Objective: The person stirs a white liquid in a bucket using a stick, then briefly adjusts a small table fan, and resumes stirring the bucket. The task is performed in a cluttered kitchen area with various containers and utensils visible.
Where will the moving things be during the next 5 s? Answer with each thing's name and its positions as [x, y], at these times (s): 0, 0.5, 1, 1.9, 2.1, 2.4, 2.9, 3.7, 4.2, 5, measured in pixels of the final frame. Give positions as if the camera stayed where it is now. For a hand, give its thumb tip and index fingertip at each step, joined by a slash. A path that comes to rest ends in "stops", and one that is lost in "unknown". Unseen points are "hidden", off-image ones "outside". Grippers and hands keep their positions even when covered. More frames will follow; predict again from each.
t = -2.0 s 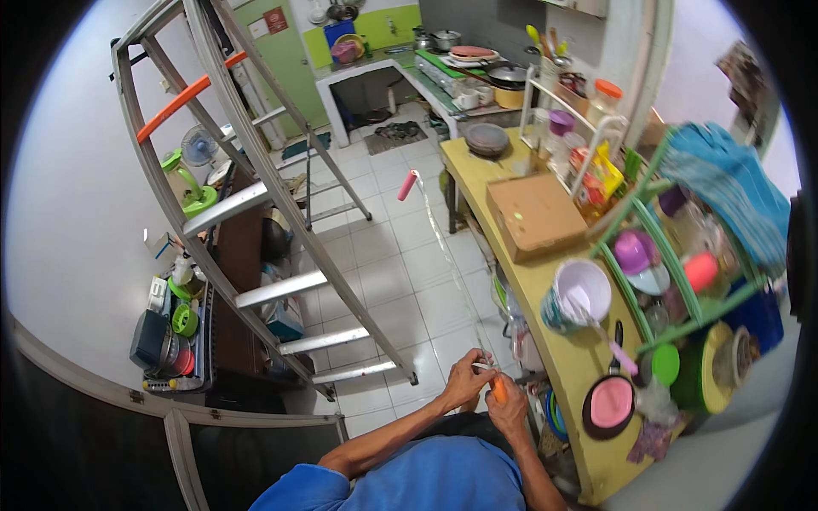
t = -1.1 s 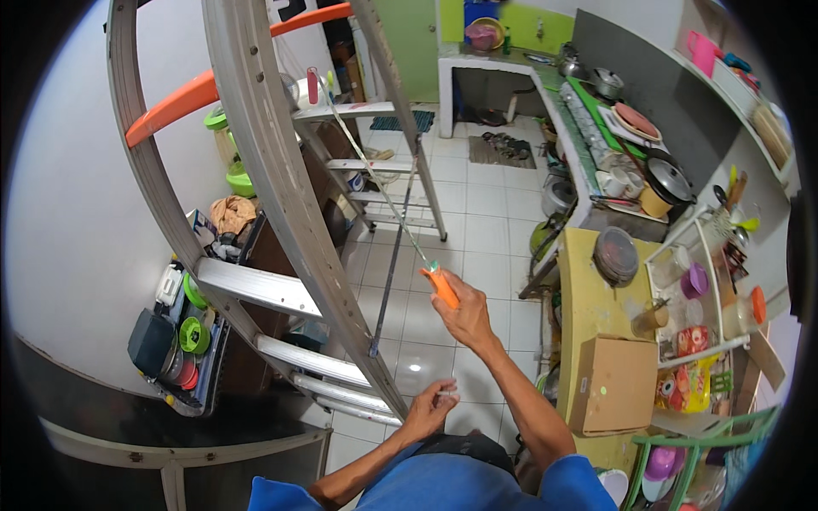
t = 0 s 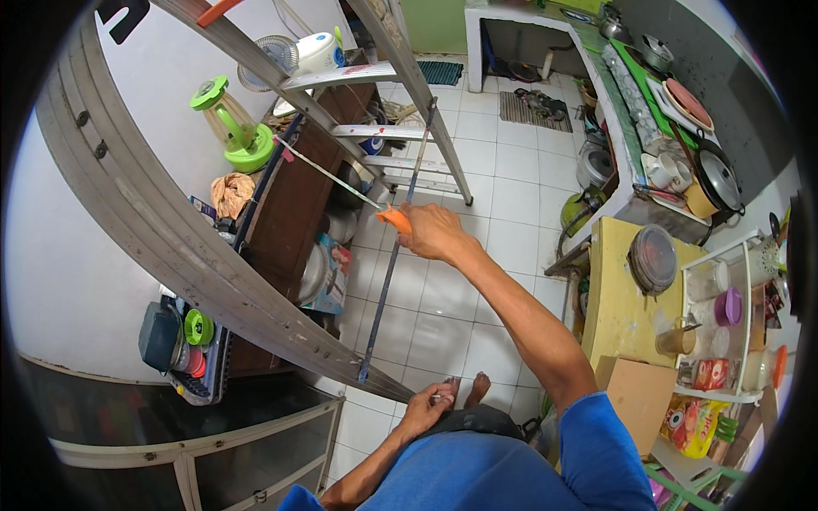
paint roller with orange handle: [355, 192] [526, 263] [582, 428] stops
left hand: [450, 399]/[449, 388] [447, 397]/[448, 391] [522, 436]/[522, 433] [600, 493]/[593, 493] [594, 506]/[589, 504] outside outside [586, 506]/[583, 501] [588, 504]/[584, 500] [591, 502]/[583, 499]
right hand: [406, 238]/[408, 219] [428, 256]/[455, 224] [546, 497]/[558, 494] outside outside outside outside outside outside outside

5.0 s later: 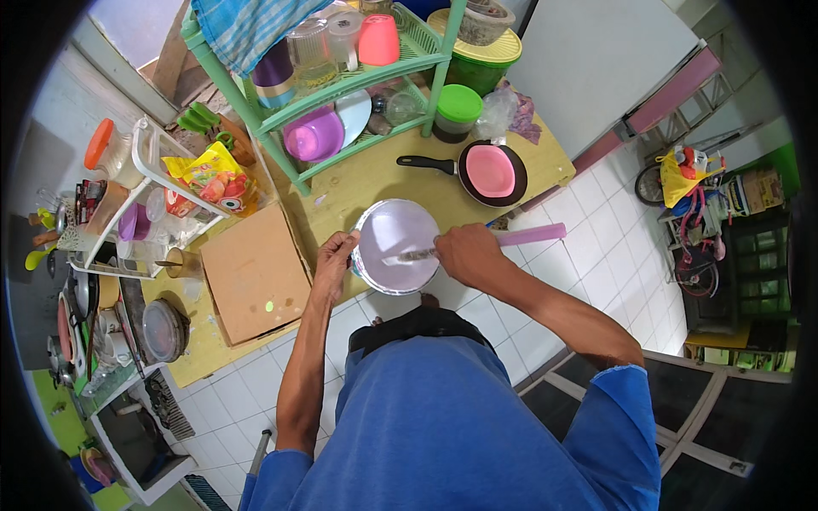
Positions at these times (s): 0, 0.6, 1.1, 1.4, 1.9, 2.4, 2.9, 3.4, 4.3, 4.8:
white paint bucket: [395, 247] [386, 246] [377, 243] stops
stirring stick with pink end: [477, 245] [466, 227] [446, 213] [446, 224] [448, 227] [439, 220] [436, 200] [431, 199] [445, 200] [452, 202]
right hand: [448, 250]/[451, 251] [436, 232]/[441, 234] [421, 223]/[426, 226] [418, 240]/[425, 240] [429, 237]/[433, 239] [425, 233]/[430, 234] [419, 208]/[427, 210] [413, 208]/[420, 210] [422, 218]/[428, 216] [427, 219]/[435, 220]

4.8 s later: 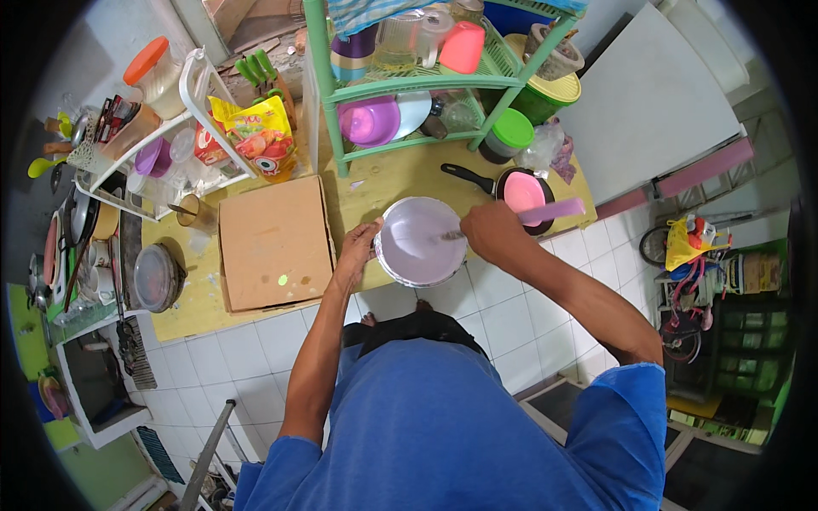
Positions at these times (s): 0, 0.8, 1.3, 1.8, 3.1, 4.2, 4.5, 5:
stirring stick with pink end: [505, 222] [487, 221] [497, 203] [498, 220] [468, 217] [470, 207] [476, 238] [485, 233]
right hand: [470, 231]/[476, 234] [457, 232]/[460, 233] [465, 211]/[471, 214] [466, 228]/[469, 228] [442, 230]/[445, 228] [444, 222]/[446, 219] [445, 251]/[447, 248] [456, 248]/[457, 246]

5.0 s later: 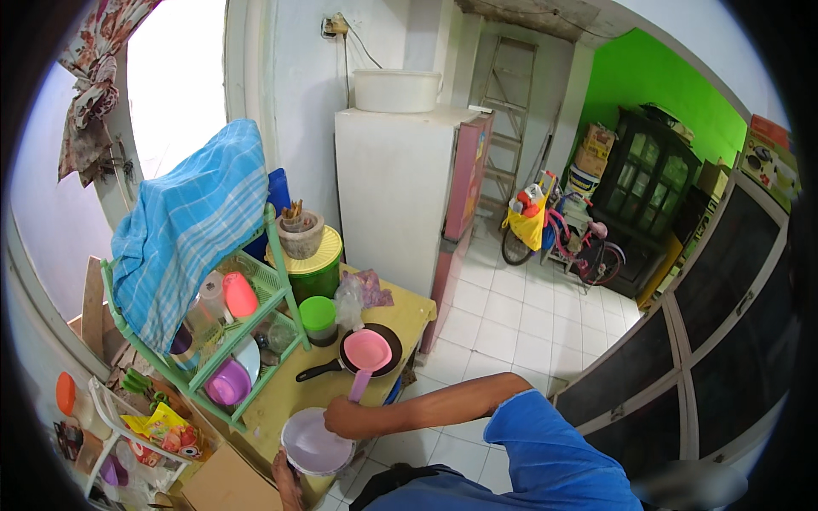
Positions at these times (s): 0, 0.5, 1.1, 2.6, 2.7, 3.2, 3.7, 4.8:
stirring stick with pink end: [351, 401] [346, 406] [362, 405] [367, 386] [350, 393] [349, 394] [347, 386] [327, 402]
left hand: [279, 447]/[288, 454] [278, 447]/[288, 453] [285, 444]/[294, 450] [293, 437]/[305, 439] [292, 437]/[304, 438] [290, 435]/[301, 436] [287, 433]/[299, 441] [288, 431]/[302, 443]
right hand: [342, 426]/[343, 424] [340, 428]/[340, 423] [344, 429]/[350, 428] [357, 407]/[360, 400] [344, 414]/[348, 405] [343, 419]/[346, 408] [339, 406]/[343, 400] [327, 402]/[332, 396]

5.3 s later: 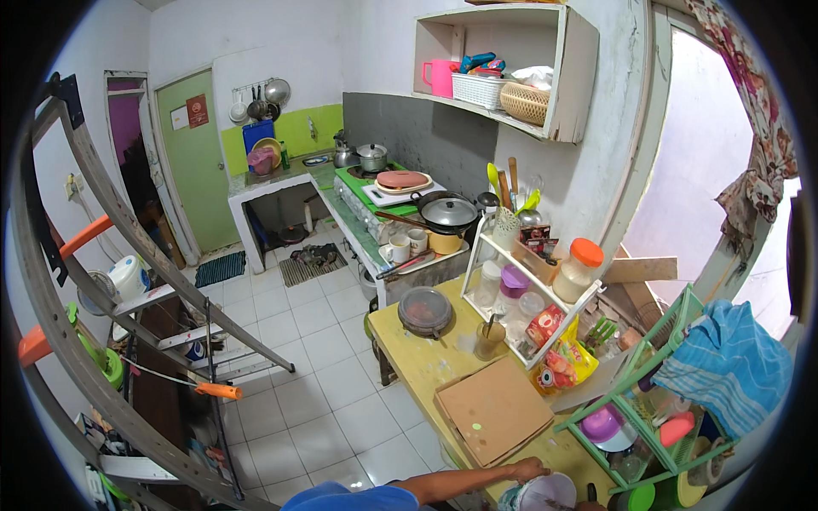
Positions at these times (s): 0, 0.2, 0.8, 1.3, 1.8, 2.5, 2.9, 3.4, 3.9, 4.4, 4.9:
stirring stick with pink end: [561, 506] [562, 508] outside outside outside outside outside outside stops

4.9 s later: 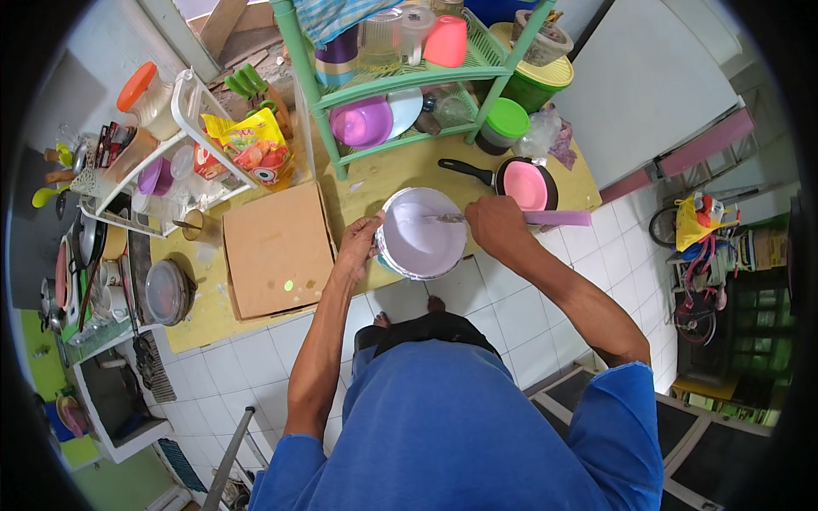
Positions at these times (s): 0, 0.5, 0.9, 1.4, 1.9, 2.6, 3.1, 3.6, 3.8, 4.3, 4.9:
white paint bucket: [421, 234] [423, 241] [422, 241] [422, 241] [424, 243] [420, 242] [422, 243] [420, 246] [411, 245] [416, 239] [404, 242]
stirring stick with pink end: [506, 218] [510, 236] [506, 250] [504, 253] [502, 245] [509, 234] [509, 240] [500, 240] [491, 221] [500, 238] [479, 241]
left hand: [381, 214]/[381, 227] [387, 219]/[385, 235] [384, 221]/[384, 238] [383, 222]/[383, 239] [382, 224]/[383, 241] [373, 231]/[385, 234] [372, 226]/[380, 232] [404, 207]/[390, 221] [391, 205]/[380, 219] [384, 207]/[371, 228] [363, 216]/[356, 237]
right hand: [474, 221]/[479, 224] [482, 238]/[486, 238] [478, 251]/[481, 252] [473, 259]/[480, 256] [474, 246]/[476, 247] [475, 239]/[479, 241] [475, 246]/[478, 246] [472, 243]/[477, 248] [460, 224]/[463, 229] [468, 240]/[469, 241] [450, 246]/[450, 245]

